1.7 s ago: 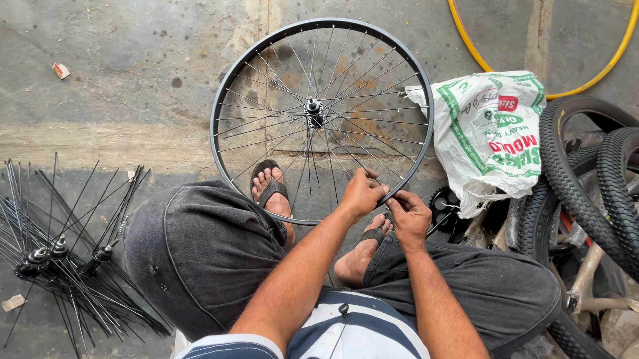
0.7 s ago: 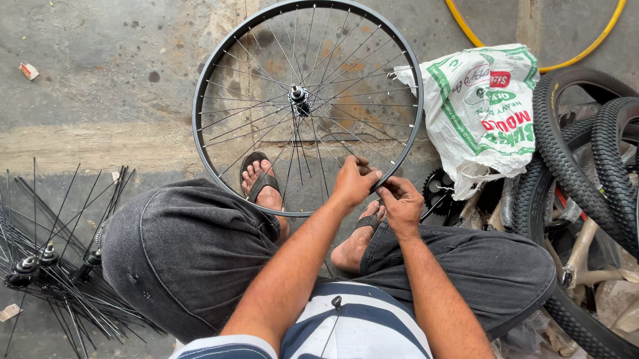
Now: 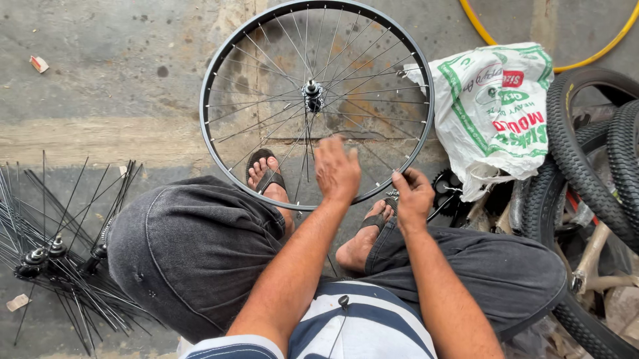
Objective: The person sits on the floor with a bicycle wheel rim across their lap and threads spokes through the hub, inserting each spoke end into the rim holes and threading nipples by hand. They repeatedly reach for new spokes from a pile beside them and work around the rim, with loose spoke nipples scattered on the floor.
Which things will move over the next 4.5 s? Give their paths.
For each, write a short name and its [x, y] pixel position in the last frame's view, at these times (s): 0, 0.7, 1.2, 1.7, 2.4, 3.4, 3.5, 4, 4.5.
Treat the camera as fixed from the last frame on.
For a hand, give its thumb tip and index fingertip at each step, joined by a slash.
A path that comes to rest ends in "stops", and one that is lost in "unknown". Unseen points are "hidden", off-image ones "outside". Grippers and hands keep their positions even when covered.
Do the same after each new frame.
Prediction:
left hand: [361, 157]/[345, 146] [378, 186]/[371, 185] [378, 191]/[376, 189] [385, 185]/[382, 184] [385, 181]/[380, 181] [389, 178]/[376, 170] [390, 176]/[379, 168] [387, 176]/[378, 169] [385, 175]/[372, 166]
right hand: [395, 175]/[398, 171] [428, 155]/[423, 156] [394, 187]/[395, 186] [410, 201]/[409, 195] [391, 196]/[401, 199] [386, 189]/[389, 182] [387, 187]/[389, 181] stops

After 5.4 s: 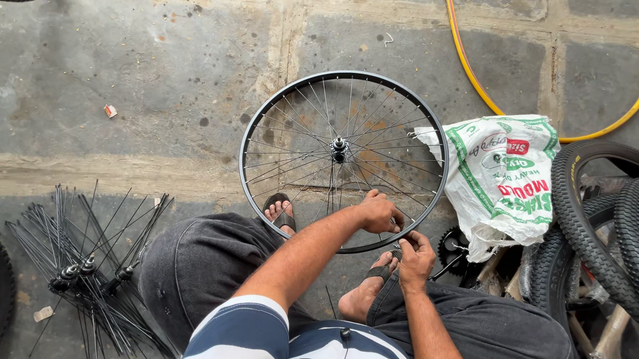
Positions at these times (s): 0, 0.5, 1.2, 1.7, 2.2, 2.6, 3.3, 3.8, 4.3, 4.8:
bicycle wheel with grey rim, hub and spokes: [342, 159] [341, 159] [343, 158] [345, 158] [345, 160] [349, 157] [345, 155] [348, 156] [343, 156] [324, 163]
left hand: [395, 234]/[397, 230] [397, 230]/[394, 226] [398, 231]/[396, 228] [386, 198]/[382, 195] [335, 174]/[330, 172] [337, 183]/[329, 185] [330, 185]/[328, 185] [373, 223]/[361, 218] [369, 233]/[364, 231] [382, 237]/[370, 229]
right hand: [403, 240]/[406, 232] [401, 238]/[402, 232] [402, 237]/[403, 232] [402, 233]/[409, 229] [403, 237]/[410, 232] [405, 227]/[416, 225] [400, 228]/[414, 225] [398, 229]/[412, 227] [397, 226]/[411, 221] [417, 234]/[423, 234]

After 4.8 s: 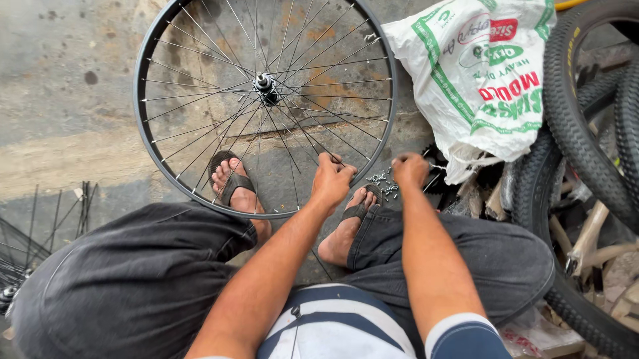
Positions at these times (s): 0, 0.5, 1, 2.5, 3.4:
bicycle wheel with grey rim, hub and spokes: [266, 94] [274, 96] [273, 88] [272, 84] [278, 82]
left hand: [351, 169]/[337, 162] [356, 164]/[350, 161] [368, 154]/[358, 151] [364, 151]/[354, 145] [363, 135]/[343, 117]
right hand: [390, 155]/[397, 152] [388, 158]/[391, 156] [386, 173]/[395, 167] [376, 166]/[387, 163] [357, 142]/[361, 131]

